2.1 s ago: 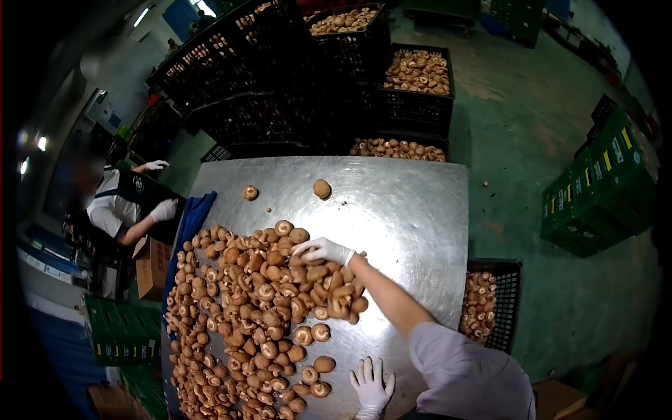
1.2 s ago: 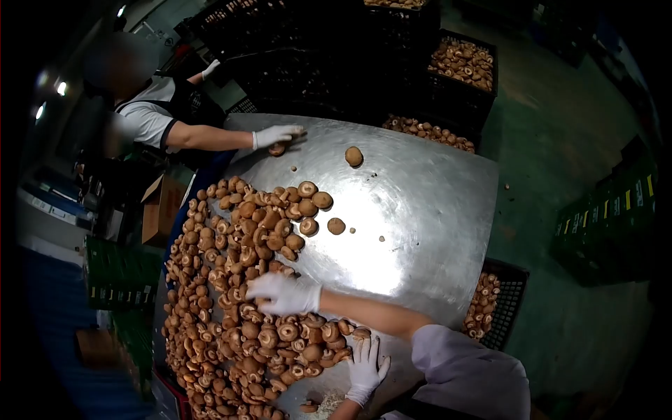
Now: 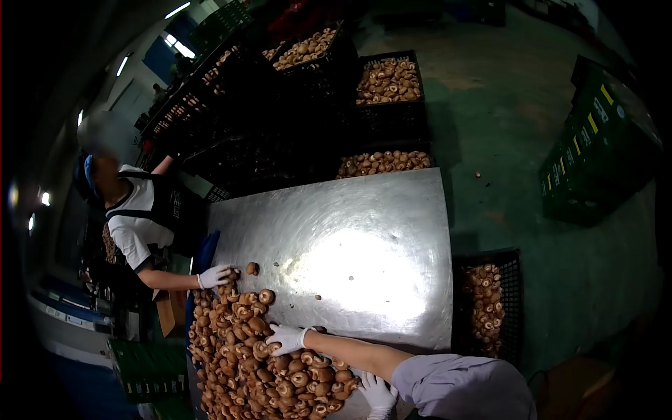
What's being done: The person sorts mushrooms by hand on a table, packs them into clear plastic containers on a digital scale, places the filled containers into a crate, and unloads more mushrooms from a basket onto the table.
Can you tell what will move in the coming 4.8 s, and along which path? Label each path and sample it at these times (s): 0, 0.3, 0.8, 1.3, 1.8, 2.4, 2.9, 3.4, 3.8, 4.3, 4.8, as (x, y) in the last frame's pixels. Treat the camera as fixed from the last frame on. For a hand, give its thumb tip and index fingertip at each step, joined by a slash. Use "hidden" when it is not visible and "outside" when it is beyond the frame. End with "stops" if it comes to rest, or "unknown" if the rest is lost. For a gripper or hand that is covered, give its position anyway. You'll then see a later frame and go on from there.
large pile of brown mushrooms: (252, 362) (254, 368) (244, 382) (254, 403) (245, 414) outside outside outside outside outside outside
single brown mushroom: hidden hidden hidden hidden hidden hidden hidden hidden hidden outside (393, 365)
left hand: (395, 381)/(375, 367) (397, 380)/(377, 366) (396, 379)/(377, 366) (392, 379)/(373, 366) (357, 388)/(331, 379) outside outside outside outside outside outside
right hand: (274, 356)/(268, 344) (285, 375)/(276, 362) (298, 366)/(288, 350) (353, 350)/(350, 334) (300, 366)/(292, 349) outside outside outside outside outside (393, 363)/(393, 360)

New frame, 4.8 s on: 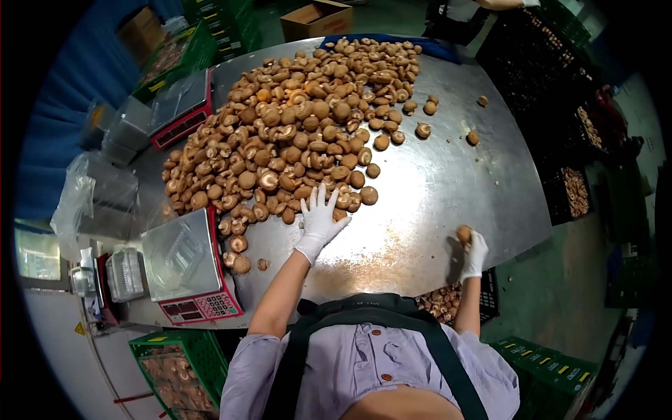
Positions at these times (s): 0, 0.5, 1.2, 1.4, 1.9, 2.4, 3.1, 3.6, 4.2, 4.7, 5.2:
handful of brown mushrooms: hidden hidden hidden hidden (296, 251) (300, 251) (356, 258) (345, 251) (334, 243) hidden hidden
handful of brown mushrooms: hidden hidden (381, 215) (400, 209) (355, 192) (395, 225) (399, 222) hidden hidden hidden hidden
left hand: (344, 218)/(334, 188) (323, 259)/(327, 242) (328, 222)/(322, 200) (333, 222)/(334, 200) (303, 259)/(290, 237) (308, 249)/(290, 230) (344, 248)/(368, 244) (339, 238)/(356, 231) (316, 233)/(330, 229) (236, 228)/(224, 217) (175, 256)/(168, 238)
right hand: (471, 233)/(467, 233) (490, 270)/(496, 267) (378, 216)/(376, 208) (408, 202)/(396, 197) (350, 189)/(355, 175) (397, 216)/(384, 210) (415, 211)/(391, 204) (348, 262)/(349, 233) (362, 254)/(366, 223) (379, 251)/(384, 234) (379, 248)/(382, 238)

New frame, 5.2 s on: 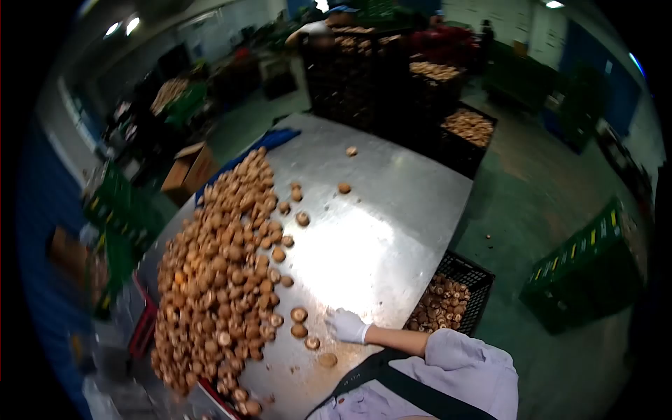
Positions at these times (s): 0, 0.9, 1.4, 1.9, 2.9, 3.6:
left hand: outside/(187, 415) (253, 301)/(232, 283) (284, 346)/(277, 332) (294, 371)/(287, 362) (295, 365)/(268, 355) (290, 354)/(279, 347)
right hand: (333, 330)/(330, 322) (303, 335)/(293, 321) (265, 299)/(256, 282) (294, 324)/(288, 318) (292, 339)/(289, 337) (362, 289)/(361, 282)

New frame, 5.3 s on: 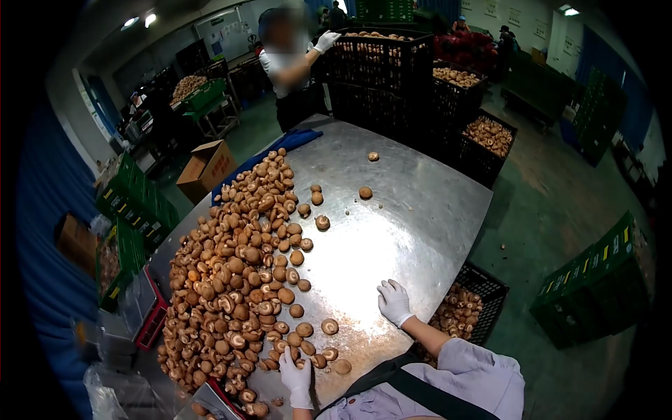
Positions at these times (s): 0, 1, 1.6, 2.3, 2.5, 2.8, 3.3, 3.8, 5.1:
black plastic basket of mushrooms: (376, 60) (376, 60) (376, 60) (376, 60) (376, 60) (376, 60) (392, 130) (400, 140) (415, 160)
left hand: (308, 361)/(286, 347) (308, 362)/(286, 348) (308, 361)/(286, 348) (308, 362)/(286, 347) (307, 364)/(284, 349) (300, 356)/(288, 345) (298, 350)/(284, 337) (299, 332)/(291, 326) (336, 290)/(318, 268)

